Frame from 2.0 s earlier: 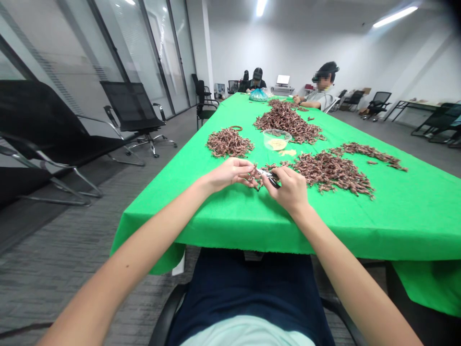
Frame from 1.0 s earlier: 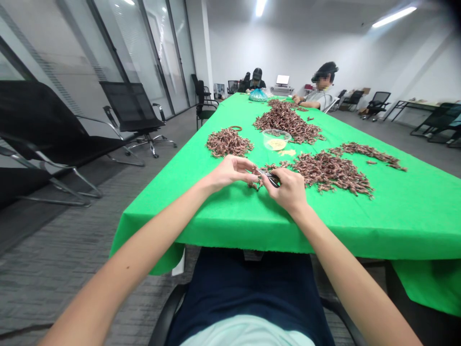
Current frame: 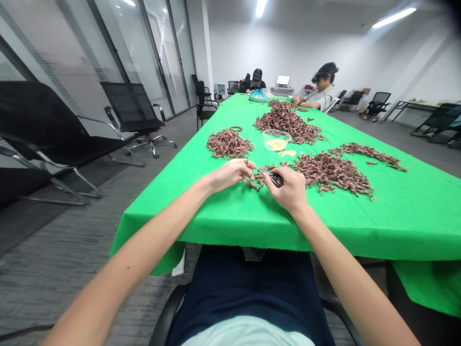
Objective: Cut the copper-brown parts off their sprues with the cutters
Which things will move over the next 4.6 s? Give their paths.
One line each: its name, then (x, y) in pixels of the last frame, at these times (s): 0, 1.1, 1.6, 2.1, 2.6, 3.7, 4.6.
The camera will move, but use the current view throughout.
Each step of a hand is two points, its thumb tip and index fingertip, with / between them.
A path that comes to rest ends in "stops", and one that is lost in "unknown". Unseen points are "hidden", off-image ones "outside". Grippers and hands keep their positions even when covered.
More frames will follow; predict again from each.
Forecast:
left hand: (252, 172)/(256, 171) (259, 173)/(248, 169) (254, 168)/(254, 163) (260, 172)/(263, 166) (259, 176)/(260, 171) stops

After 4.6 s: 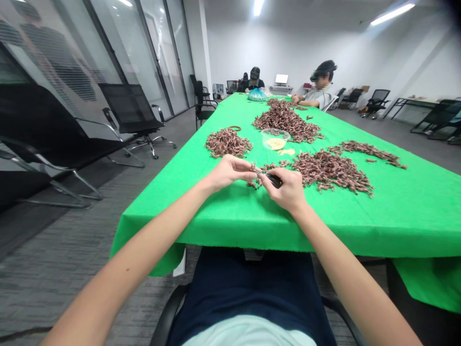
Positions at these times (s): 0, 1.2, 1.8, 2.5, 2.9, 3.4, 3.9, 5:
copper-brown part on sprue: (256, 170) (255, 169) (255, 170) (255, 176) (255, 172) (256, 170) (256, 172) (236, 158)
left hand: (257, 179)/(259, 171) (257, 177)/(259, 173) (257, 178)/(258, 175) (256, 185)/(259, 177) (256, 181)/(257, 174) (257, 179)/(259, 173) (258, 181)/(259, 176) (240, 163)/(239, 163)

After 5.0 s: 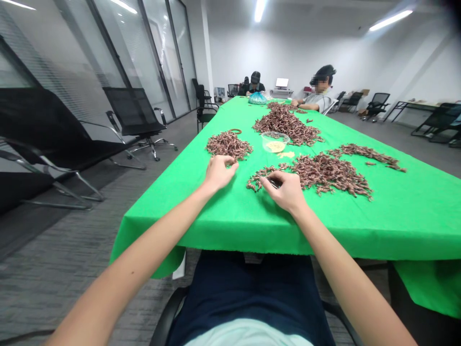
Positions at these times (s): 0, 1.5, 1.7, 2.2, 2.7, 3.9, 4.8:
black-handled cutters: (273, 181) (266, 183) (278, 174) (282, 149) (270, 157) (270, 168) (270, 171)
copper-brown part on sprue: hidden hidden hidden (256, 185) (248, 180) (254, 161) (252, 165)
left hand: (240, 166)/(239, 165) (225, 150)/(223, 150) (243, 166)/(239, 166) (257, 186)/(248, 182) (247, 183)/(246, 180) (254, 165)/(255, 162) (254, 172)/(257, 166)
right hand: (261, 180)/(266, 186) (259, 184)/(263, 186) (269, 172)/(271, 180) (281, 152)/(275, 164) (272, 155)/(272, 172) (267, 169)/(265, 172) (264, 172)/(268, 172)

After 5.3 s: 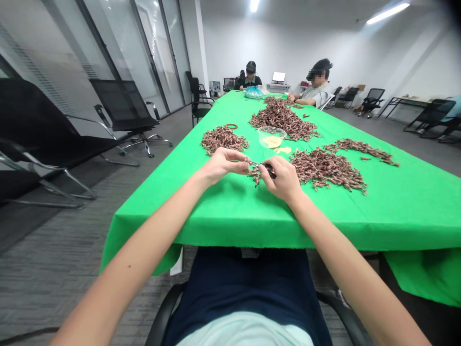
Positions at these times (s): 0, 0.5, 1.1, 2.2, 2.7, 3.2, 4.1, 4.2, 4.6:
right hand: (260, 169)/(263, 169) (259, 169)/(261, 171) (257, 170)/(263, 180) (261, 167)/(265, 163) (259, 169)/(265, 167) (258, 169)/(265, 171) stops

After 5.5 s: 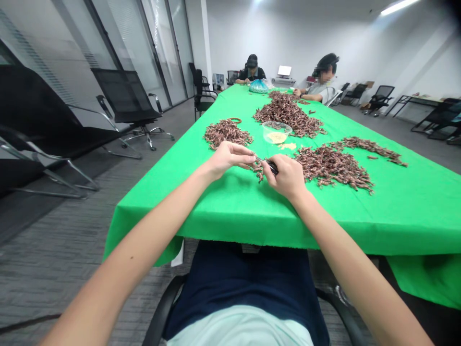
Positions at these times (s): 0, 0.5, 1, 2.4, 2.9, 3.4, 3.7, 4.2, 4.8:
copper-brown part on sprue: (256, 158) (254, 157) (255, 160) (245, 157) (251, 156) (253, 152) stops
left hand: (257, 161)/(256, 158) (254, 162)/(256, 157) (258, 168)/(260, 161) (246, 160)/(249, 157) (256, 160)/(255, 157) stops

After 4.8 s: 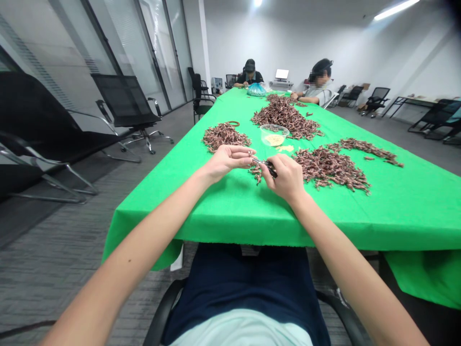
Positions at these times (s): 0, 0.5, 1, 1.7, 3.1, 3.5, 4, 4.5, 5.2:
black-handled cutters: (268, 166) (268, 167) (269, 166) (268, 167) (272, 163) (274, 162) stops
copper-brown part on sprue: (252, 156) (252, 157) (251, 156) (252, 157) (244, 153) (234, 135) hidden hidden hidden
left hand: (254, 162)/(256, 153) (254, 165)/(254, 152) (254, 165)/(253, 152) (254, 165)/(254, 152) (249, 157)/(245, 152) (237, 139)/(235, 136) (263, 177)/(260, 173) (257, 165)/(250, 170) (258, 175)/(259, 161)
right hand: (261, 167)/(266, 167) (261, 166)/(267, 168) (262, 166)/(265, 169) (261, 167)/(264, 170) (266, 161)/(269, 168) (268, 159)/(271, 167) (273, 156)/(275, 166) (273, 156)/(275, 167) (270, 159)/(272, 169)

